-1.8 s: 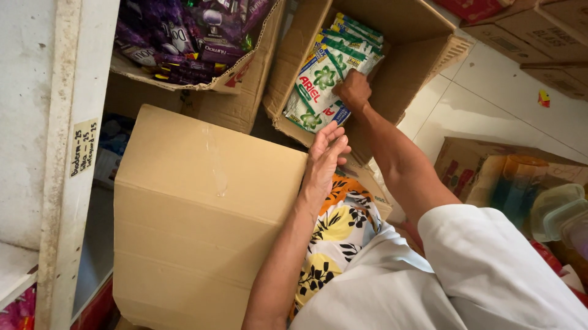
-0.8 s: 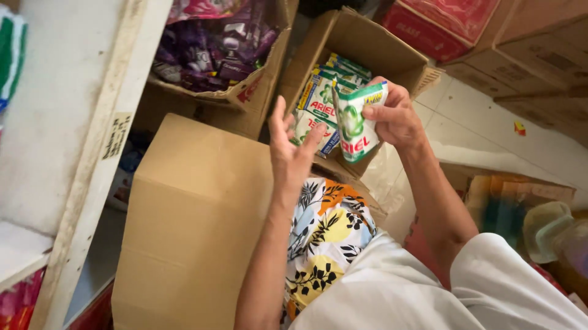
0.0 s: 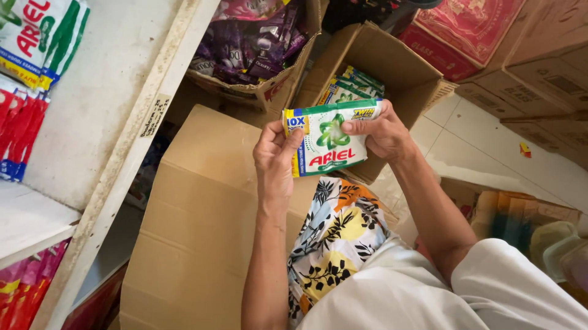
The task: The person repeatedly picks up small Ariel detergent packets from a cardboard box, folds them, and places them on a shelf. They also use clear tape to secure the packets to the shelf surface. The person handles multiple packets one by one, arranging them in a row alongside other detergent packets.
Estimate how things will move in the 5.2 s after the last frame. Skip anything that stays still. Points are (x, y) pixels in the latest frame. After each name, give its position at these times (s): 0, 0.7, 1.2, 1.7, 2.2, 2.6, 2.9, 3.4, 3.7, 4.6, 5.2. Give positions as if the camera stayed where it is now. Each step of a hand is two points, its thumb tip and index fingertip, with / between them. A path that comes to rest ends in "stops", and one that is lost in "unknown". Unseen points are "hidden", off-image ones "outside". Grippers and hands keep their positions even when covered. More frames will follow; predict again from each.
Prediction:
Ariel packet with yellow edge: (331, 138) (327, 141) (312, 148) (308, 154) (307, 154) (302, 145) (303, 148) (308, 145) (307, 151) (298, 143) (298, 144)
left hand: (300, 131)/(297, 125) (296, 137)/(293, 130) (284, 133)/(287, 130) (291, 132)/(293, 131) (298, 142)/(297, 139) (301, 144)/(297, 140) (301, 148)/(296, 142) (285, 142)/(284, 138) (292, 140)/(291, 140) (265, 147)/(261, 140) (264, 150)/(260, 144)
right hand: (344, 127)/(340, 115) (350, 140)/(334, 110) (318, 147)/(320, 133) (313, 154)/(315, 141) (315, 145)/(313, 134) (312, 142)/(312, 133) (307, 151)/(309, 141) (319, 135)/(320, 124) (314, 147)/(315, 135) (319, 130)/(318, 119) (315, 131)/(318, 123)

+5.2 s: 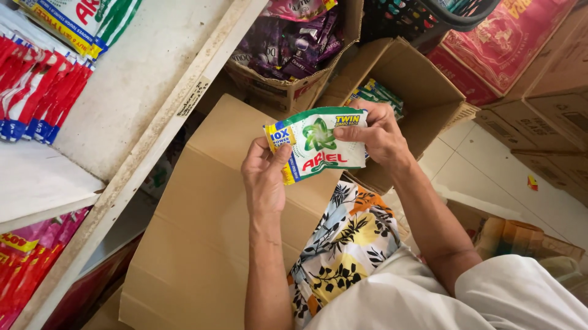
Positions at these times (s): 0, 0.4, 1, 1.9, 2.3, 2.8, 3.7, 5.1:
Ariel packet with yellow edge: (318, 144) (311, 144) (312, 151) (297, 158) (291, 162) (291, 160) (290, 160) (287, 145)
left hand: (285, 146)/(281, 140) (274, 146)/(270, 143) (298, 162)/(295, 142) (296, 145)/(289, 138) (291, 145)/(283, 138) (285, 150)/(281, 145) (293, 152)/(285, 140) (272, 155)/(263, 142)
right hand: (337, 133)/(340, 126) (343, 122)/(343, 116) (345, 108)/(344, 110) (317, 137)/(320, 132) (310, 147)/(312, 140) (317, 139)/(311, 128) (309, 151)/(309, 146) (315, 143)/(309, 120)

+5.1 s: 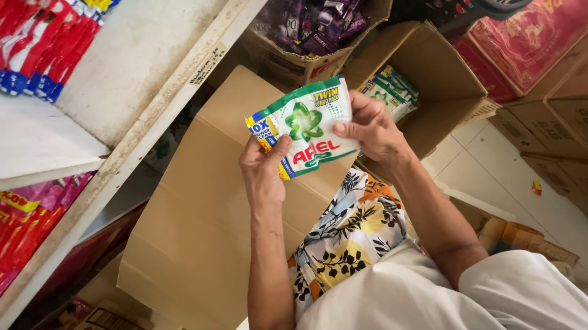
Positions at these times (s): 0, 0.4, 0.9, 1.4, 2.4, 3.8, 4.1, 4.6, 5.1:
Ariel packet with yellow edge: (305, 128) (297, 118) (268, 100) (216, 64) outside outside stops
flattened brown cardboard sheet: (223, 196) (223, 196) (223, 196) (223, 196) (223, 196) (223, 196) (163, 243) (206, 223) (233, 196)
left hand: (286, 138)/(278, 124) (253, 135)/(259, 128) (243, 135)/(229, 113) (188, 107)/(171, 85) (101, 22)/outside (196, 121)/(180, 97) (195, 131)/(184, 116) (199, 119)/(190, 108) (196, 127)/(185, 120)
right hand: (333, 129)/(327, 104) (333, 123)/(328, 106) (299, 111)/(291, 82) (241, 83)/(232, 56) outside (246, 58)/(246, 60) (315, 101)/(313, 108) (334, 120)/(328, 123) (342, 131)/(339, 120)

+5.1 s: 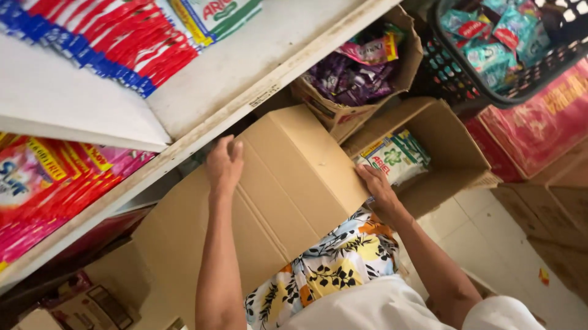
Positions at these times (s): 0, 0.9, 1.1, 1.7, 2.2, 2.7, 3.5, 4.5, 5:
Ariel packet with blue edge: (369, 184) (369, 184) (369, 184) (369, 184) (367, 177) (369, 170) (372, 158) (254, 198) (264, 195)
flattened brown cardboard sheet: (250, 211) (232, 209) (239, 211) (236, 212) stops
left hand: (239, 143)/(231, 136) (241, 148)/(229, 137) (241, 152)/(230, 140) (242, 155)/(232, 144) (266, 154)/(260, 140) (278, 154)/(275, 141) (330, 166)/(322, 144) (280, 160)/(281, 156) (284, 162)/(285, 158)
right hand: (360, 175)/(359, 166) (403, 193)/(399, 193) (378, 200)/(375, 200) (380, 194)/(385, 190) (379, 185)/(388, 181) (369, 188)/(376, 186) (406, 170)/(416, 156) (321, 168)/(322, 161) (315, 163)/(316, 137)

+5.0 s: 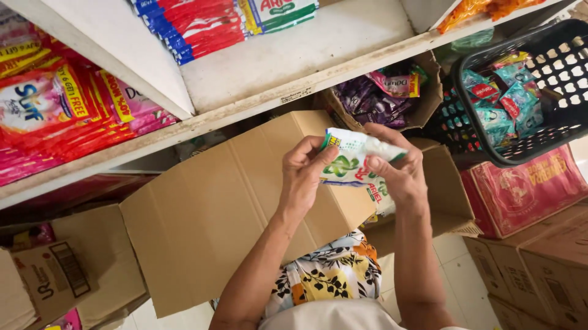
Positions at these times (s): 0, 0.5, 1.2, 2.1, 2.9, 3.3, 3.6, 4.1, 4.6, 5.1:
Ariel packet with blue edge: (356, 159) (360, 172) (360, 164) (361, 153) (350, 159) (348, 162) (341, 166) (340, 163) (322, 165) (309, 158)
left hand: (336, 150)/(336, 147) (344, 152)/(339, 147) (343, 153)/(341, 147) (333, 144)/(323, 116) (323, 141)/(322, 143) (314, 136)/(317, 131) (324, 140)/(324, 134) (318, 145)/(316, 136) (331, 156)/(317, 133) (308, 148)/(293, 123)
right hand: (366, 155)/(371, 132) (357, 165)/(363, 152) (351, 161)/(362, 149) (375, 147)/(381, 137) (371, 139)/(375, 133) (391, 131)/(392, 129) (355, 157)/(358, 149) (357, 140)/(363, 133) (336, 151)/(344, 134) (347, 141)/(351, 137)

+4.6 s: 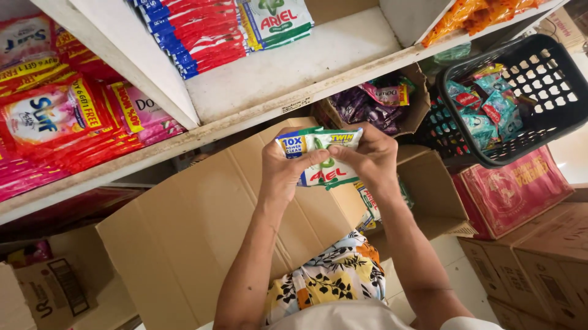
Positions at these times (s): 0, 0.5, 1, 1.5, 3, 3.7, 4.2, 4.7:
Ariel packet with blue edge: (322, 157) (310, 152) (312, 157) (308, 154) (322, 157) (321, 156) (321, 159) (322, 164)
left hand: (326, 153)/(312, 133) (304, 147)/(289, 125) (311, 151)/(298, 135) (308, 146)/(295, 136) (295, 147)/(290, 142) (309, 161)/(302, 143) (313, 160)/(306, 144) (314, 161)/(311, 153)
right hand: (330, 149)/(336, 134) (340, 140)/(343, 136) (336, 140)/(340, 137) (330, 139)/(333, 139) (331, 146)/(334, 141) (338, 163)/(337, 141) (341, 162)/(339, 140) (336, 160)/(333, 151)

